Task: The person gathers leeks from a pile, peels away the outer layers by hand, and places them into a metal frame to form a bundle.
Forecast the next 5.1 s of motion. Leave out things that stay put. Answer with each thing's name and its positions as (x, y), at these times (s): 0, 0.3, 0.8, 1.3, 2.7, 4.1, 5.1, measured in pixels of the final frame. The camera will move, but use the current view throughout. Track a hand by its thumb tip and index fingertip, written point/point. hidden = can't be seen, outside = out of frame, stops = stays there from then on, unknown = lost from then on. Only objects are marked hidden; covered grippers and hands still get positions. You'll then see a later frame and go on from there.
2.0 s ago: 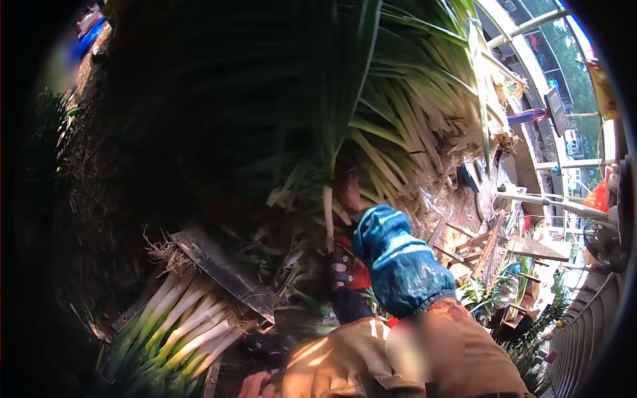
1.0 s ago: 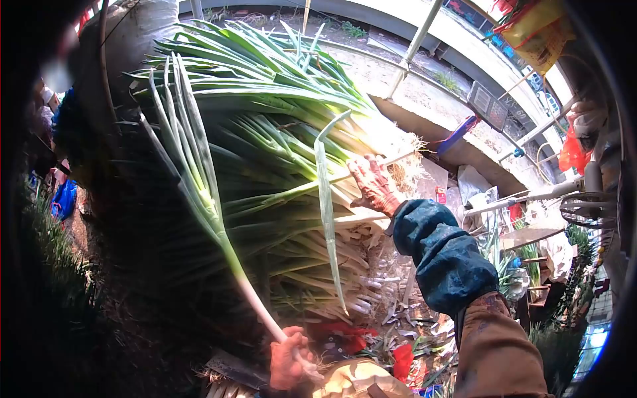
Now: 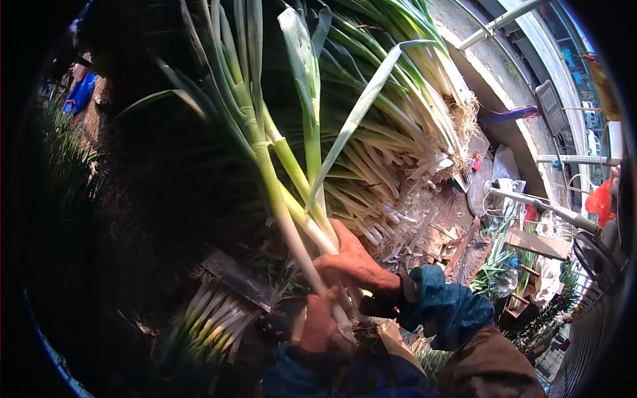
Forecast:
bunch of leeks with long green leaves: (291, 179) (285, 190) (266, 254) (281, 264) (227, 308) (231, 337) (214, 324)
left hand: (337, 289)/(336, 278) (305, 335)/(314, 328) (249, 388)/(266, 377) (273, 377)/(283, 369) outside/(193, 385) (215, 365)/(210, 362) (172, 361)/(160, 354)
right hand: (318, 263)/(319, 221) (286, 332)/(289, 278) (243, 358)/(249, 327) (256, 359)/(261, 337) outside (239, 338)/(232, 334) (213, 297)/(199, 287)

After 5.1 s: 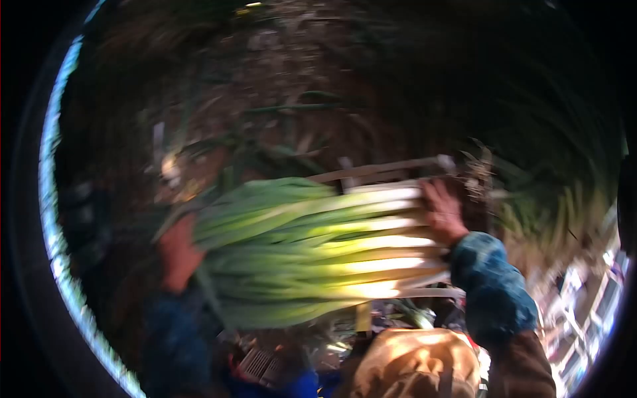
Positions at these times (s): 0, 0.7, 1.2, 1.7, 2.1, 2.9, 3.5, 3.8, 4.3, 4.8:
bunch of leeks with bent leaves: hidden hidden hidden hidden (588, 201) (601, 203) (599, 210) (602, 214) (600, 203) (598, 204)
left hand: (205, 245)/(193, 217) (216, 280)/(191, 233) unknown
right hand: (423, 212)/(420, 182) (516, 236)/(530, 209) unknown

